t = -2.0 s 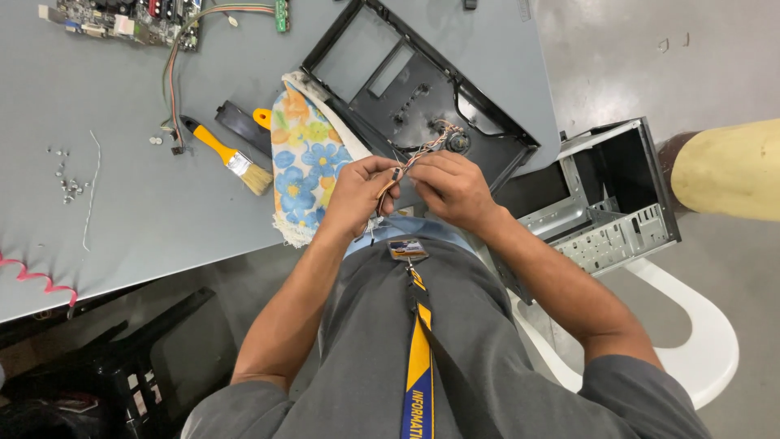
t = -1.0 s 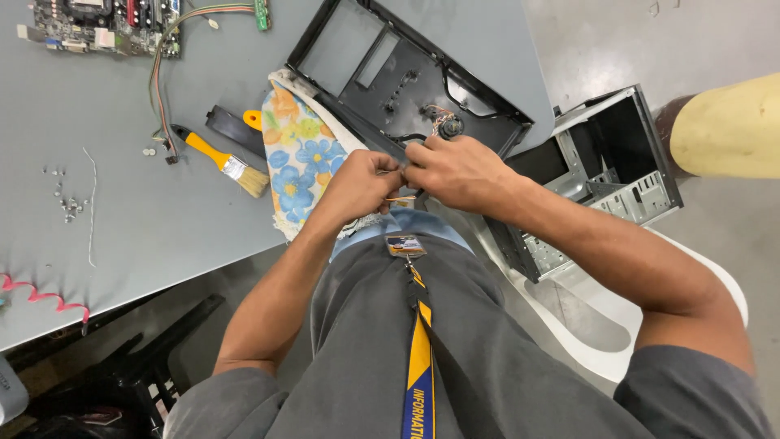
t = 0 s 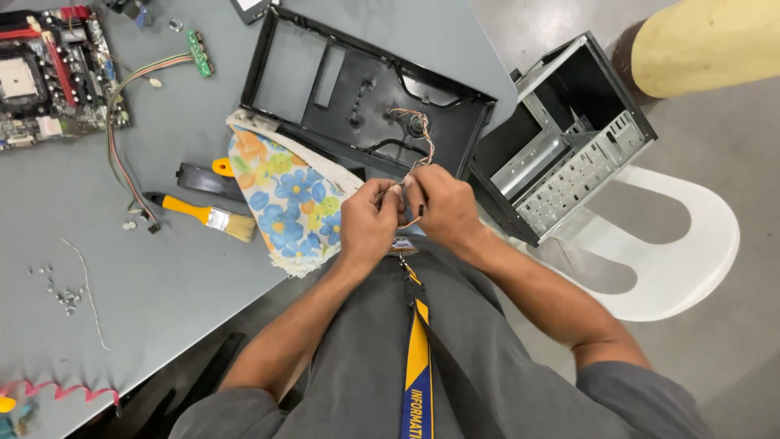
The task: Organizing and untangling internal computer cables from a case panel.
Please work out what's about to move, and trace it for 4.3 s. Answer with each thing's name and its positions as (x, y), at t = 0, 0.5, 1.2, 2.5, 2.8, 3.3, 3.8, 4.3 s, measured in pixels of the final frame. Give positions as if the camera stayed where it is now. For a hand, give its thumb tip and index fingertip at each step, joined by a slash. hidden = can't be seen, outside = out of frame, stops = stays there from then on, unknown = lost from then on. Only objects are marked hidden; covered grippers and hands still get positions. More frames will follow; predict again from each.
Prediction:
left hand: (393, 188)/(400, 189) (396, 183)/(399, 179) (401, 186)/(403, 181) (403, 177)/(407, 180) (411, 186)/(413, 175) (421, 187)/(422, 179) (417, 184)/(421, 174) (422, 192)/(423, 181)
right hand: (409, 180)/(410, 184) (407, 179)/(407, 172) (415, 183)/(413, 191) (416, 176)/(416, 183) (419, 179)/(417, 185) (427, 190)/(430, 174) (425, 187)/(424, 192) (427, 187)/(423, 194)

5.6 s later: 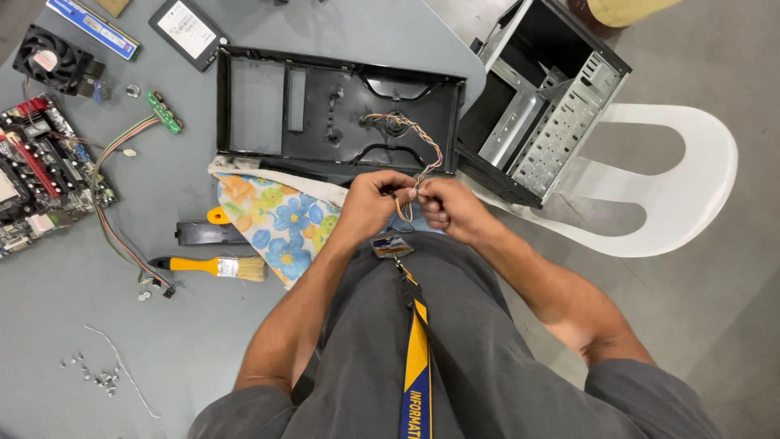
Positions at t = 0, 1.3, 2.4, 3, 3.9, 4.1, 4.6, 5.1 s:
left hand: (414, 192)/(414, 182) (411, 195)/(411, 183) (418, 193)/(414, 181) (411, 188)/(407, 179) (411, 188)/(409, 180) (414, 190)/(411, 180) (413, 186)/(412, 175) (403, 179)/(405, 172)
right hand: (421, 191)/(421, 197) (414, 193)/(417, 201) (418, 184)/(419, 188) (413, 192)/(412, 182) (418, 194)/(415, 184) (416, 188)/(413, 191) (418, 187)/(416, 189) (405, 183)/(406, 178)

